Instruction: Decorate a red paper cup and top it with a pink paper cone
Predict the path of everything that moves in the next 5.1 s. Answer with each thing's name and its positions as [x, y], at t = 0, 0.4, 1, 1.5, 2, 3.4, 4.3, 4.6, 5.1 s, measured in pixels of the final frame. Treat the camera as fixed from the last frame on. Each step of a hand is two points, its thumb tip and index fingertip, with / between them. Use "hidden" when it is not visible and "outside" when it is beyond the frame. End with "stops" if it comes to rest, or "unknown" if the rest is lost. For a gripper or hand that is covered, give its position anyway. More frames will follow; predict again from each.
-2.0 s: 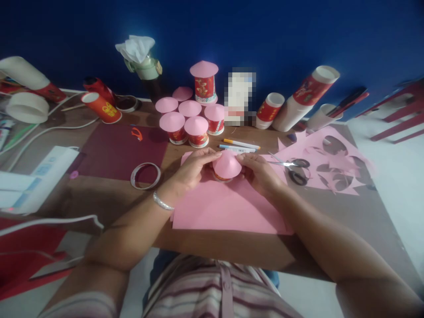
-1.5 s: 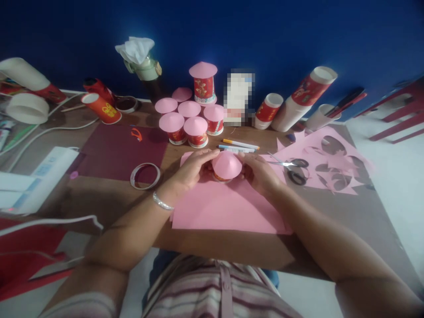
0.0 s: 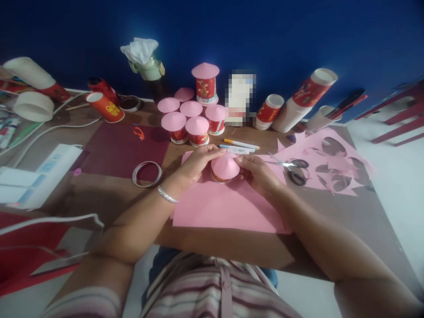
left hand: [229, 149]/[218, 157] [224, 148]/[219, 157] [222, 158]/[211, 164] [220, 157]/[210, 163] [227, 175]/[227, 151] [207, 146]/[197, 160] [219, 164]/[225, 142] [215, 161]/[224, 141] [218, 150]/[210, 157]
right hand: [234, 158]/[237, 166] [234, 159]/[237, 167] [233, 159]/[236, 167] [235, 157]/[237, 160] [227, 172]/[225, 148] [231, 171]/[235, 148] [224, 175]/[242, 139] [229, 174]/[246, 141] [238, 153]/[237, 150]

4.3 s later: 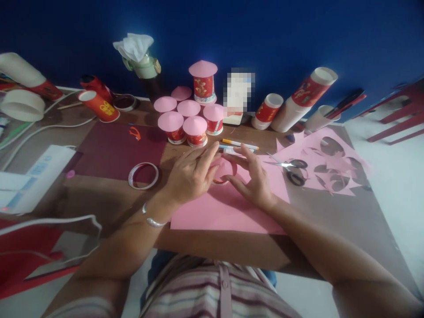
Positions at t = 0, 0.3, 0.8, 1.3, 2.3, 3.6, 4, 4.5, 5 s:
left hand: [218, 165]/[223, 143] [214, 163]/[223, 143] [216, 151]/[208, 158] [214, 152]/[208, 156] [213, 155]/[214, 151] [228, 176]/[226, 140] [218, 161]/[219, 133] [217, 157]/[219, 140] [213, 153]/[218, 142]
right hand: [223, 177]/[241, 141] [228, 176]/[246, 143] [236, 154]/[236, 150] [236, 157]/[238, 145] [214, 180]/[231, 140] [226, 178]/[247, 143] [236, 168]/[247, 140] [232, 165]/[236, 144] [224, 179]/[239, 141]

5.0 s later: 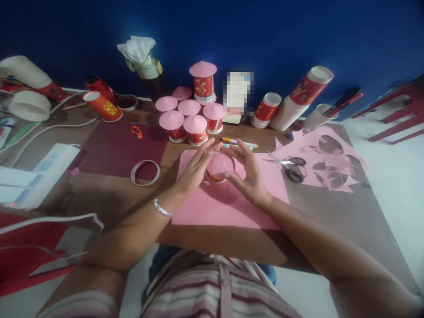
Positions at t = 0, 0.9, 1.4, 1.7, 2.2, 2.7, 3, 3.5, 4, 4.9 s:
left hand: [212, 149]/[218, 139] [217, 154]/[217, 138] [208, 148]/[213, 134] [214, 159]/[216, 132] [220, 178]/[218, 147] [216, 176]/[213, 146] [218, 179]/[216, 149] [212, 162]/[210, 138] [211, 160]/[210, 139] [220, 169]/[213, 144]
right hand: [223, 175]/[237, 138] [220, 178]/[235, 141] [220, 178]/[234, 141] [220, 177]/[236, 141] [220, 177]/[234, 141] [220, 177]/[234, 142] [220, 177]/[233, 141] [231, 165]/[238, 139] [235, 164]/[242, 138] [234, 164]/[240, 140]

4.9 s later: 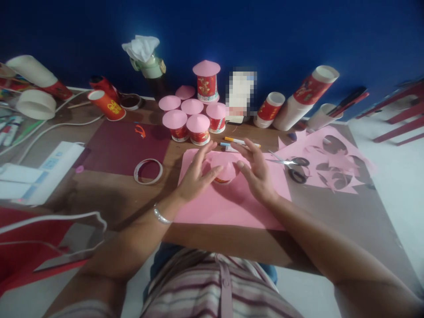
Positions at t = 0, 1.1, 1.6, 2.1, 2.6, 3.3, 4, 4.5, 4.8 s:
left hand: [223, 168]/[216, 143] [228, 184]/[219, 148] [235, 184]/[216, 148] [218, 178]/[214, 143] [216, 160]/[215, 144] [224, 176]/[214, 141] [224, 175]/[221, 149] [224, 175]/[222, 152] [224, 174]/[223, 152]
right hand: [237, 163]/[243, 139] [226, 178]/[238, 136] [222, 183]/[236, 138] [240, 162]/[244, 136] [231, 174]/[234, 137] [223, 183]/[240, 140] [224, 178]/[241, 138] stops

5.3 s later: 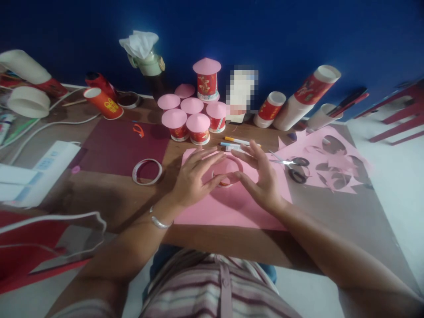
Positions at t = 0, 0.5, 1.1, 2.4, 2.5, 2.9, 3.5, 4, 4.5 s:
left hand: [225, 175]/[228, 155] [225, 175]/[227, 156] [226, 176]/[227, 156] [222, 173]/[222, 149] [222, 176]/[217, 143] [228, 184]/[223, 150] [215, 162]/[220, 146] [220, 155]/[222, 148] [225, 185]/[229, 163]
right hand: [234, 174]/[249, 139] [237, 177]/[254, 144] [225, 196]/[248, 158] [235, 174]/[252, 140] [234, 175]/[251, 138] [218, 176]/[233, 132] [227, 175]/[241, 134] [232, 172]/[243, 137] [236, 182]/[227, 165]

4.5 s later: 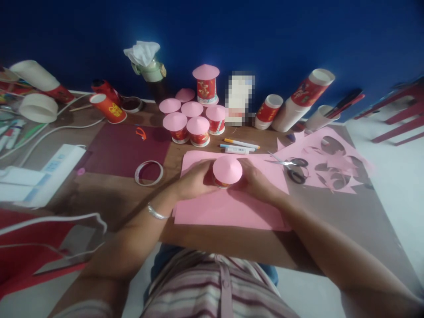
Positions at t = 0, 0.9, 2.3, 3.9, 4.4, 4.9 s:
red paper cup with pink cone top: [227, 172] [224, 159] hidden [209, 166] [207, 167] [205, 167]
red paper cup with pink cone top: [177, 127] [177, 127] [177, 127] [167, 127] [161, 77] [172, 78]
left hand: [224, 185]/[228, 164] [229, 172]/[222, 153] unknown
right hand: [235, 183]/[226, 166] [221, 176]/[227, 150] [224, 175]/[220, 162] [202, 178]/[207, 155] stops

